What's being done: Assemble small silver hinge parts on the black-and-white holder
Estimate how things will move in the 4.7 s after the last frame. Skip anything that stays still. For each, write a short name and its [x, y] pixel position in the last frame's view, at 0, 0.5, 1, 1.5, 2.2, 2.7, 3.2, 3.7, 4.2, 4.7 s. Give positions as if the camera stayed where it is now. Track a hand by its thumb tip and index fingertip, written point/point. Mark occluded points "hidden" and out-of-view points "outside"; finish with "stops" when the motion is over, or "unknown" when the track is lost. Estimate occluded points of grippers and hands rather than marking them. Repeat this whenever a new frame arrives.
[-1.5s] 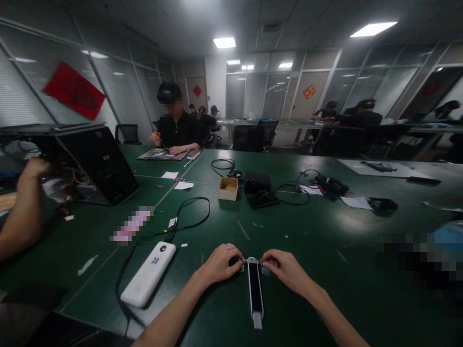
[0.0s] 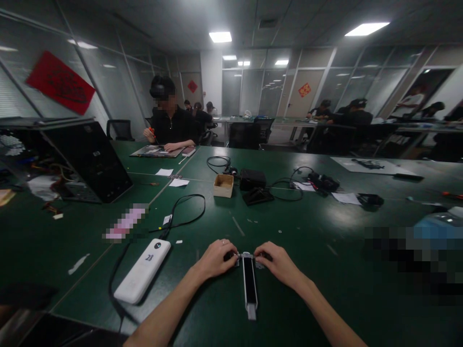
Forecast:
right hand: [258, 258]/[254, 257] [259, 257]/[256, 256] [280, 250]/[276, 247] [262, 257]/[258, 256] stops

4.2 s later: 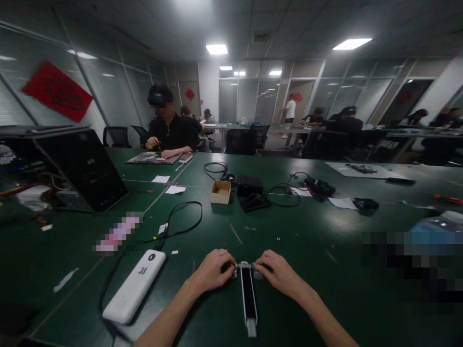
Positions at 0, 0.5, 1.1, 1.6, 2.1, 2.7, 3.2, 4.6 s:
right hand: [256, 266]/[254, 269] [257, 269]/[255, 270] [257, 269]/[256, 269] [258, 269]/[257, 269] [257, 268]/[254, 269] [257, 269]/[254, 267] [259, 266]/[255, 267] [268, 252]/[263, 248]

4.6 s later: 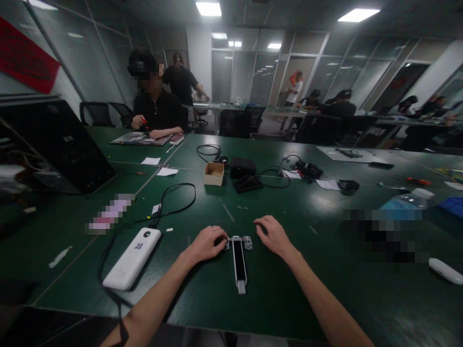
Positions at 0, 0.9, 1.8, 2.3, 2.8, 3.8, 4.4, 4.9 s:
left hand: [225, 241]/[228, 241] [233, 240]/[237, 239] [224, 243]/[227, 242] [227, 244]/[230, 242] [228, 245]/[228, 242] [228, 242]/[228, 241] stops
right hand: [258, 227]/[254, 224] [237, 242]/[230, 239] [248, 241]/[246, 242] stops

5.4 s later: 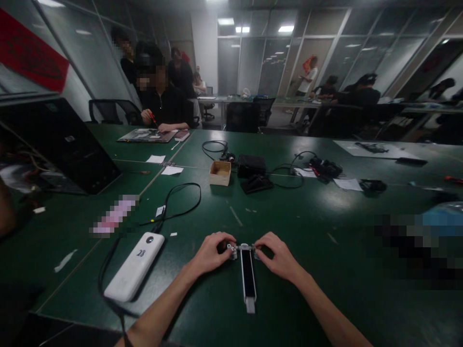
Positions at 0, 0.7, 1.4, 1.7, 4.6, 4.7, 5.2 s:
black-and-white holder: [248, 276] [247, 278] [284, 249] [307, 217] hidden hidden [313, 212]
silver hinge plate: [232, 251] [232, 254] [263, 232] [291, 207] hidden hidden [296, 201]
silver hinge plate: [258, 254] [248, 255] [272, 230] [305, 207] hidden hidden [312, 202]
right hand: [258, 251]/[254, 250] [256, 250]/[254, 250] [271, 250]/[277, 248] [300, 211]/[306, 210] unknown

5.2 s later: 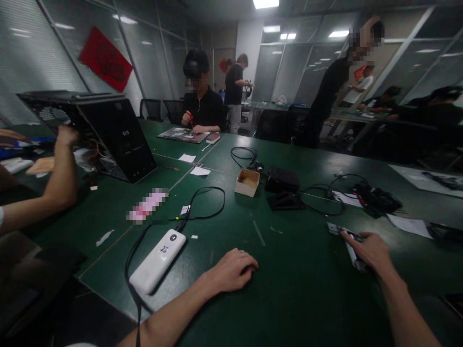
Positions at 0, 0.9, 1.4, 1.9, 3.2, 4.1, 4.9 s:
black-and-white holder: [354, 248] [352, 243] [356, 242] [370, 247] [262, 299] [260, 307] [260, 307]
silver hinge plate: [358, 237] [363, 236] [373, 237] hidden [377, 242] [378, 236] [294, 255]
right hand: [344, 229]/[357, 233] [347, 241]/[355, 243] [350, 242]/[357, 244] [371, 242]/[369, 247] [261, 289]/[268, 286] [369, 238]/[368, 235] [349, 229]/[357, 227]

